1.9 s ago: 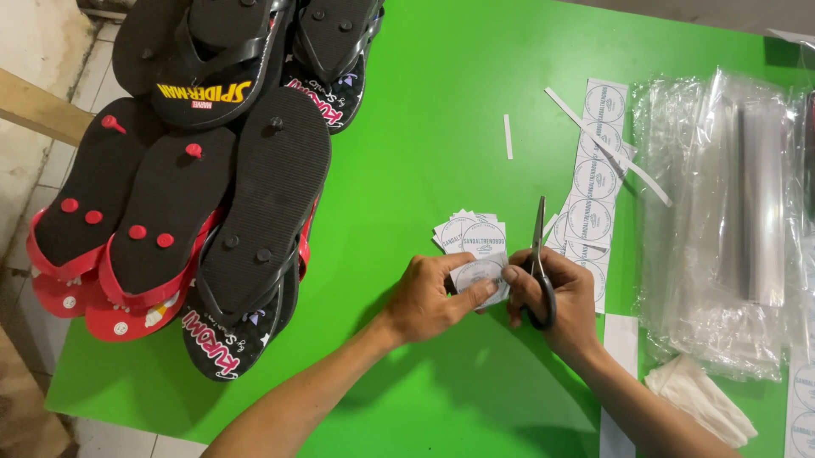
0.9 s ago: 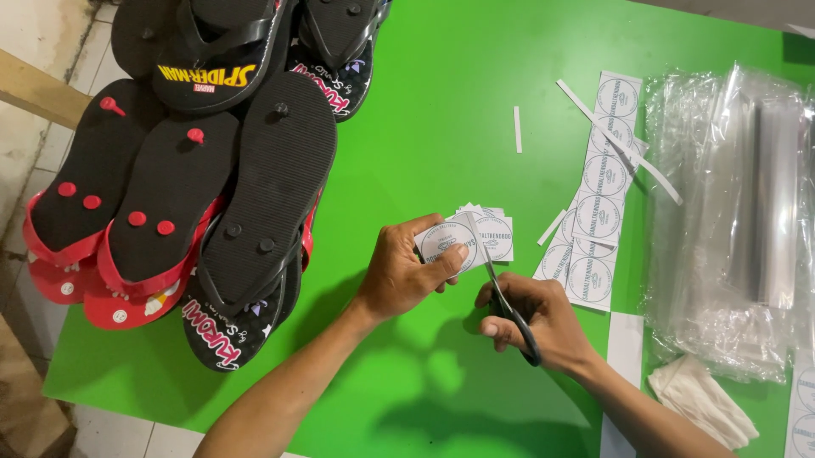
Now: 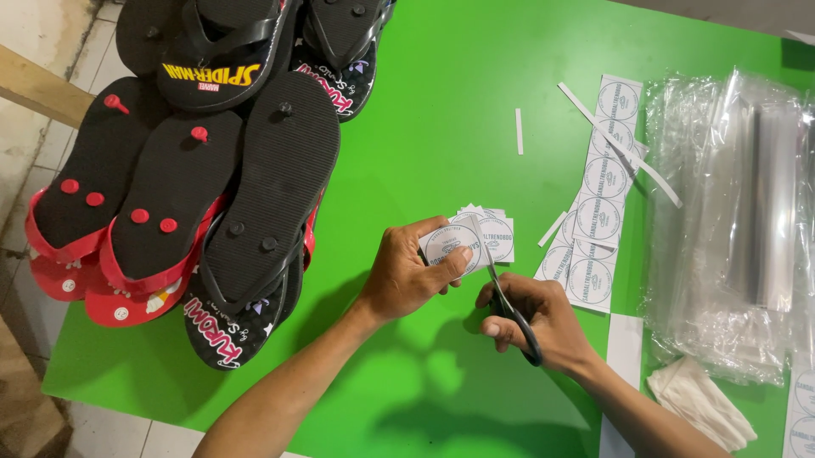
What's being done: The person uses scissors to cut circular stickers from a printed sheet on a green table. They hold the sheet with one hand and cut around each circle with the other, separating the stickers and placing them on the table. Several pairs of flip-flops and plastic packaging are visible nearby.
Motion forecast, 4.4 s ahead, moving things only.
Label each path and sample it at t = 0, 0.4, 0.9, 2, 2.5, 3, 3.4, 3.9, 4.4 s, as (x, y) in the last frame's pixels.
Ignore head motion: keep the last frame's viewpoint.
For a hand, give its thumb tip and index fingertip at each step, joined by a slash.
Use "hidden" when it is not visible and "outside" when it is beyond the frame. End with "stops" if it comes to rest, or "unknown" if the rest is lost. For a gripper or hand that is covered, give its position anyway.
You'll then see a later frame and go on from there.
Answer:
single square-cut sticker: (453, 247) (453, 247) (453, 248) (453, 248) (453, 249) (457, 251) (461, 257) (461, 257) (472, 271)
left hand: (469, 254)/(459, 266) (469, 253)/(459, 265) (469, 253)/(459, 265) (469, 252)/(462, 265) (469, 252)/(461, 265) (472, 257)/(464, 269) (478, 262)/(471, 271) (479, 261)/(470, 269) (488, 275)/(478, 283)

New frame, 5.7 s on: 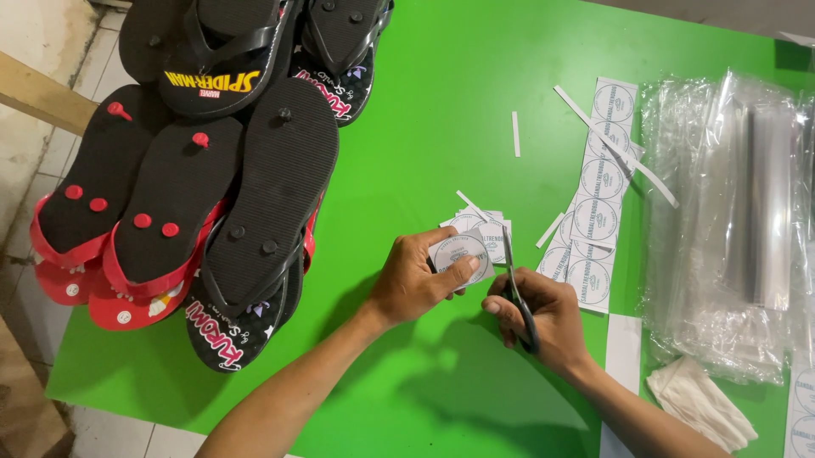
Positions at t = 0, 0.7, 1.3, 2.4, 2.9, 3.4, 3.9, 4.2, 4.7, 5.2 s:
black-handled scissors: (514, 288) (558, 245) (500, 220) (498, 240) (481, 231) (480, 244) (499, 224) (505, 222) (491, 232) (471, 260)
single square-cut sticker: (461, 257) (501, 269) (486, 246) hidden hidden hidden hidden hidden hidden hidden
stack of cut stickers: (481, 230) (481, 230) (481, 230) (476, 246) (472, 251) (472, 242) (471, 221) (469, 215) (465, 221) (457, 232)
left hand: (477, 261)/(469, 272) (506, 300)/(479, 307) (434, 222)/(457, 197) (465, 257)/(456, 213) (465, 264)/(454, 227) (462, 252)/(457, 230) (460, 227)/(460, 208) (455, 224)/(463, 195) (456, 232)/(465, 189) (453, 236)/(465, 191)
right hand: (484, 306)/(490, 300) (511, 256)/(529, 224) (493, 236)/(498, 201) (488, 270)/(486, 224) (482, 268)/(478, 217) (479, 261)/(474, 226) (487, 228)/(495, 206) (489, 221)/(504, 205) (480, 236)/(488, 222) (471, 244)/(461, 239)

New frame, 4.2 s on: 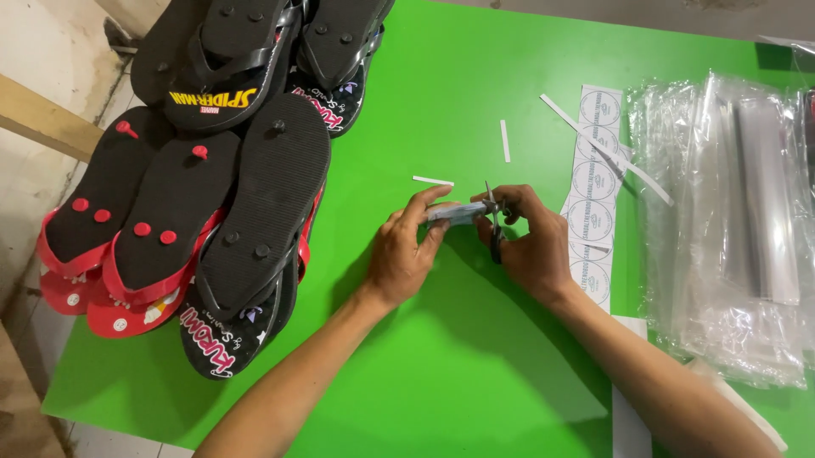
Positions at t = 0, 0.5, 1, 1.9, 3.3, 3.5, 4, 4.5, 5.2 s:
black-handled scissors: (494, 219) (480, 230) (459, 256) (469, 203) outside (593, 244) (506, 304) (624, 205) (562, 273)
stack of cut stickers: (457, 212) (453, 218) (446, 226) (450, 224) stops
strip of printed round stickers: (599, 153) (599, 153) (599, 153) (599, 153) (727, 52) (592, 171) (506, 244) (483, 221) (409, 268)
left hand: (444, 223)/(450, 193) (446, 231)/(452, 187) (443, 235)/(451, 189) (438, 232)/(436, 193) (485, 246)/(473, 212) (510, 277)/(485, 213) (500, 297)/(494, 232) (435, 223)/(468, 235) (470, 234)/(479, 278)
right hand: (479, 220)/(491, 202) (470, 235)/(475, 219) (459, 240)/(448, 234) (479, 225)/(483, 193) (812, 132)/outside (566, 223)/(597, 209) (470, 294)/(485, 272) (567, 211)/(597, 196) (522, 287)/(524, 255)

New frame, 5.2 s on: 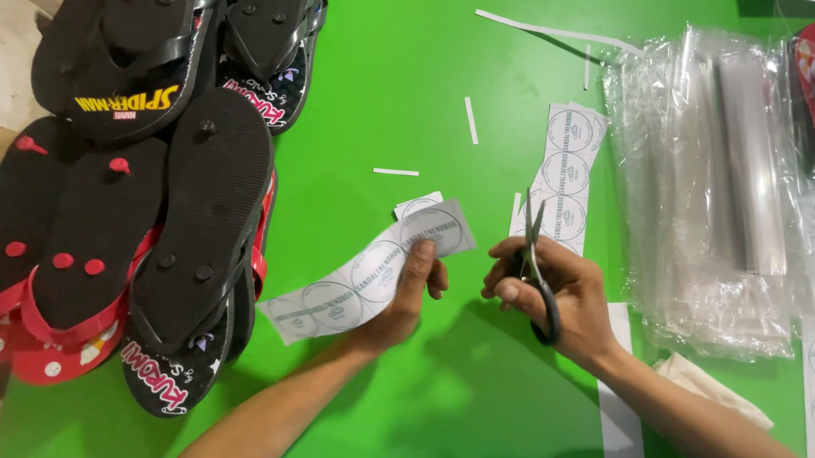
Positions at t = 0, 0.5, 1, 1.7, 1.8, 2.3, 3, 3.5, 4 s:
black-handled scissors: (535, 270) (489, 310) (480, 317) stops
strip of printed round stickers: (369, 277) (376, 278) (366, 290) (363, 298) stops
left hand: (431, 236)/(446, 282) (433, 270)/(437, 289) (445, 275)/(452, 303) (441, 275)/(444, 303) (441, 275)/(442, 302) (442, 276)/(443, 304) (441, 276)/(449, 298) (441, 275)/(445, 296) (442, 274)/(442, 299)
right hand: (493, 289)/(494, 252) (460, 335)/(462, 313) (453, 343)/(457, 322) (450, 350)/(458, 328) (452, 351)/(455, 328) (451, 352)/(457, 328) (450, 347)/(465, 334) stops

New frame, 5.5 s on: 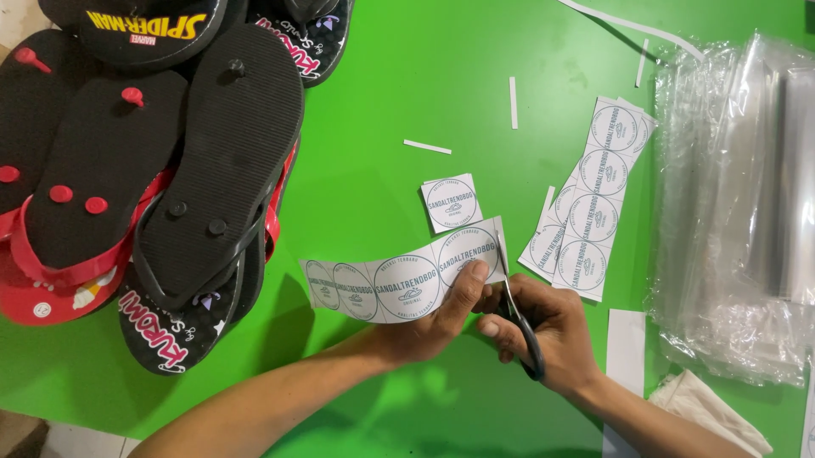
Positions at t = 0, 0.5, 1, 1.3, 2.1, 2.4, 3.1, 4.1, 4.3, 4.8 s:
black-handled scissors: (513, 305) (512, 306) (512, 306) (514, 305) (515, 305) (515, 305) (537, 287) (506, 313) stops
strip of printed round stickers: (406, 282) (407, 283) (407, 283) (409, 283) (412, 286) (413, 286) (413, 283) (408, 246) (414, 256) (420, 262)
left hand: (483, 268)/(478, 297) (483, 269)/(481, 294) (484, 268)/(481, 296) (485, 268)/(489, 293) (488, 273)/(486, 300) (490, 273)/(487, 302) (496, 272)/(514, 298) (460, 241)/(463, 275) (472, 254)/(474, 279) (478, 261)/(498, 249)
right hand: (483, 325)/(486, 313) (484, 323)/(486, 315) (483, 320)/(485, 315) (485, 320)/(483, 309) (485, 319)/(486, 310) (486, 317)/(490, 311) (498, 301)/(507, 286) (476, 332)/(481, 317) (477, 336)/(480, 319) (480, 338)/(480, 320)

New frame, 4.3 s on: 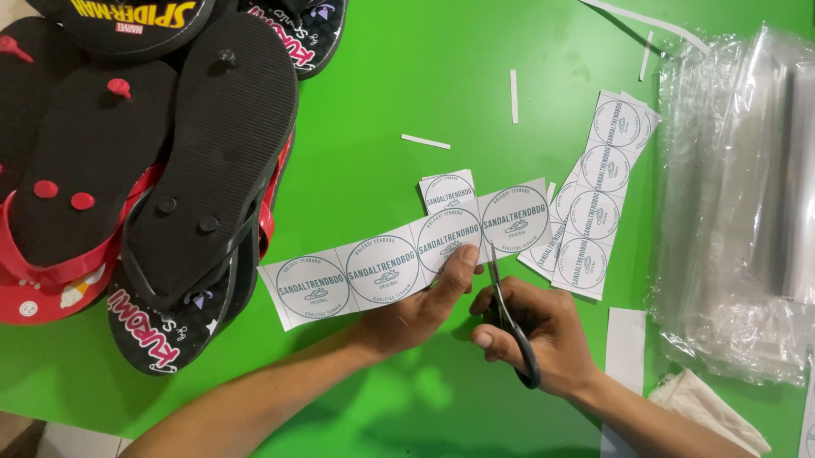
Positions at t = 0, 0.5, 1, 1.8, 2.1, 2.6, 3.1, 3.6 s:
strip of printed round stickers: (411, 254) (417, 261) (417, 264) (417, 263) (416, 263) (416, 266) (427, 275) (427, 274)
left hand: (471, 254)/(473, 279) (477, 261)/(497, 248) (476, 260)/(496, 249) (472, 259)/(476, 281) (471, 257)/(470, 287) (471, 257)/(474, 287) (481, 269)/(483, 298) (480, 269)/(486, 292)

